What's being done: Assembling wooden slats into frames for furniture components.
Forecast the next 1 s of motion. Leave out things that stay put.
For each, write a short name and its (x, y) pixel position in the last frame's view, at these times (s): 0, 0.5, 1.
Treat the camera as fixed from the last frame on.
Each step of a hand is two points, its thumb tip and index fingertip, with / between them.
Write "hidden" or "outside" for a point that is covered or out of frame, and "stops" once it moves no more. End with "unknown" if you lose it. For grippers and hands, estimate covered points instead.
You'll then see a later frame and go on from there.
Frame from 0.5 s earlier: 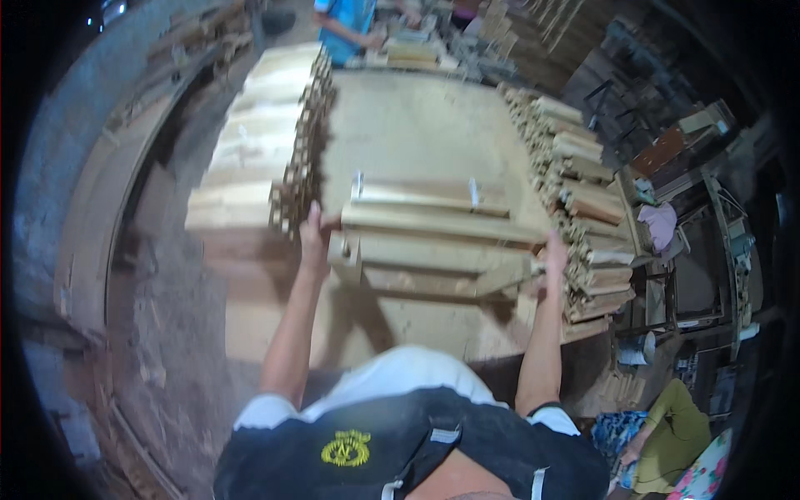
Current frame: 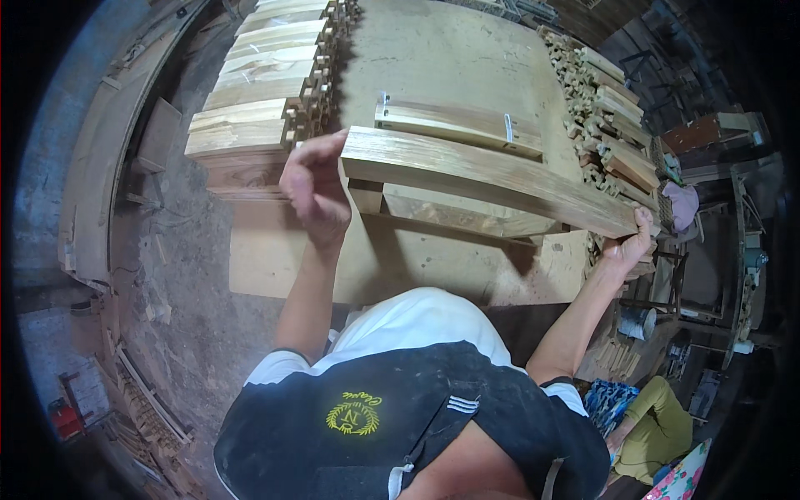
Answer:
assembled wooden slat frame: (472, 194) (506, 210) (477, 192)
left hand: (297, 165)/(334, 138) (350, 164)/(348, 137) (387, 84)/(381, 19)
right hand: (638, 213)/(643, 213) (623, 215)/(621, 208) (615, 210)/(610, 202)

